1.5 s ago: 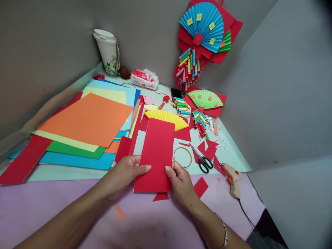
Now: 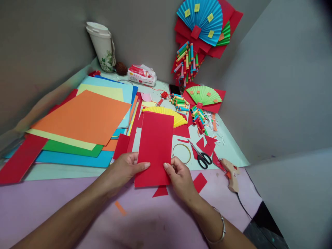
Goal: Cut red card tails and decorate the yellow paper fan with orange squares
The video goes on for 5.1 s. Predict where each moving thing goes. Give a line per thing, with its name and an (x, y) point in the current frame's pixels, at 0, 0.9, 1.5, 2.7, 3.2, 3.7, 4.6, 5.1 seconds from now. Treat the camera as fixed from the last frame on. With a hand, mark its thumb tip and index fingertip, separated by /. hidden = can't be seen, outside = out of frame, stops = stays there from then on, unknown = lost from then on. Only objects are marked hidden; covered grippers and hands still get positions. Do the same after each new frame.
red rectangular card: (155, 149) (170, 141) (160, 147) (154, 135) hidden hidden (158, 132) (156, 130)
left hand: (156, 164)/(157, 159) (151, 152)/(156, 153) (154, 161)/(157, 157) (158, 144)/(158, 143) unknown
right hand: (165, 163)/(169, 172) (177, 153)/(175, 154) (168, 162)/(171, 170) (166, 147)/(165, 154) unknown

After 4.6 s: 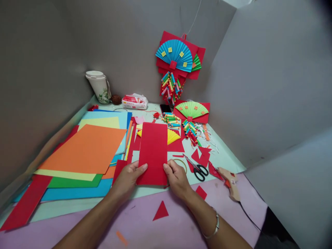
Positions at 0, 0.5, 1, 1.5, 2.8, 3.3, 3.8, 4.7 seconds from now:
red rectangular card: (153, 154) (151, 152) (148, 150) (155, 153) (164, 150) (167, 149) (147, 152) (154, 193)
left hand: (150, 163)/(154, 159) (150, 162)/(153, 158) (148, 160)/(150, 156) (153, 167)/(156, 160) (159, 175)/(159, 168) (144, 160)/(141, 161) (134, 153)/(134, 152) (147, 165)/(150, 159)
right hand: (166, 164)/(170, 174) (164, 165)/(169, 174) (161, 172)/(165, 178) (166, 167)/(169, 175) (169, 162)/(168, 166) (189, 153)/(191, 155) (167, 168)/(168, 163) (160, 173)/(161, 175)

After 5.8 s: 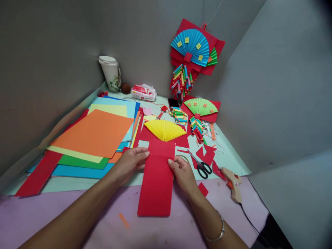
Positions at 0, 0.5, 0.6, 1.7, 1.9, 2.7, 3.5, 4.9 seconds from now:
red rectangular card: (157, 178) (156, 181) (157, 181) (158, 180) (157, 181) (154, 185) (158, 183) (157, 181)
left hand: (153, 153)/(152, 152) (156, 157)/(151, 160) (156, 157)/(152, 160) (155, 151)/(156, 158) (157, 155)/(154, 160) (158, 158)/(152, 164) (158, 156)/(155, 162) (157, 160)/(154, 160)
right hand: (168, 159)/(169, 165) (169, 159)/(166, 162) (169, 159)/(167, 161) (172, 157)/(174, 166) (171, 157)/(173, 166) (177, 154)/(176, 159) (170, 159)/(168, 162) (171, 159)/(169, 162)

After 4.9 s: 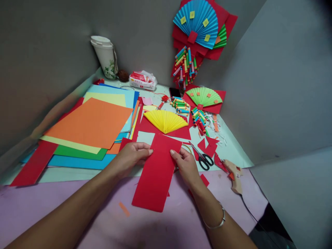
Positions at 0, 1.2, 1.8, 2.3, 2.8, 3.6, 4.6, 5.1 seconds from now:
red rectangular card: (157, 172) (157, 172) (156, 173) (155, 172) (156, 169) (155, 167) (187, 184) (165, 163)
left hand: (156, 151)/(153, 152) (156, 149)/(153, 151) (154, 149)/(151, 151) (155, 147)/(151, 152) (153, 142)/(151, 148) (150, 138)/(155, 144) (155, 147)/(162, 144) (152, 142)/(153, 136)
right hand: (171, 150)/(169, 153) (170, 151)/(168, 154) (169, 152)/(167, 153) (168, 153)/(165, 155) (168, 152)/(172, 161) (171, 151)/(170, 156) (174, 150)/(172, 157) unknown

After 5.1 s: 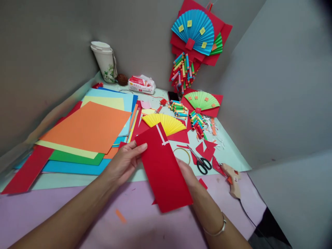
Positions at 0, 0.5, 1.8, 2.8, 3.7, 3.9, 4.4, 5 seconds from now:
red rectangular card: (163, 168) (154, 171) (149, 144) (152, 147) (156, 146) (156, 146) (160, 150) (158, 179)
left hand: (150, 147)/(151, 140) (152, 146)/(152, 143) (151, 147)/(154, 143) (156, 155)/(158, 148) (157, 162)/(159, 151) (158, 162)/(160, 151) (158, 161)/(161, 156) (152, 178)/(155, 177)

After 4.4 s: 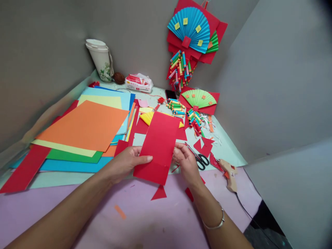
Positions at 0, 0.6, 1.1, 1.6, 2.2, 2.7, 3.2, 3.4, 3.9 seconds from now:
red rectangular card: (158, 147) (156, 175) (154, 140) (150, 140) (157, 135) (159, 134) (147, 135) (145, 133) (141, 130)
left hand: (156, 158)/(159, 153) (150, 173)/(153, 173) (143, 139)/(146, 138) (144, 140)/(148, 135) (156, 160)/(155, 158) (154, 155)/(148, 157) (144, 141)/(146, 135) (144, 139)/(145, 132) (141, 137)/(143, 131)
right hand: (175, 149)/(173, 147) (182, 149)/(181, 150) (174, 149)/(174, 147) (160, 157)/(159, 160) (163, 154)/(162, 157) (161, 156)/(159, 158) (199, 159)/(194, 152) (207, 164)/(198, 154) (203, 163)/(197, 155)

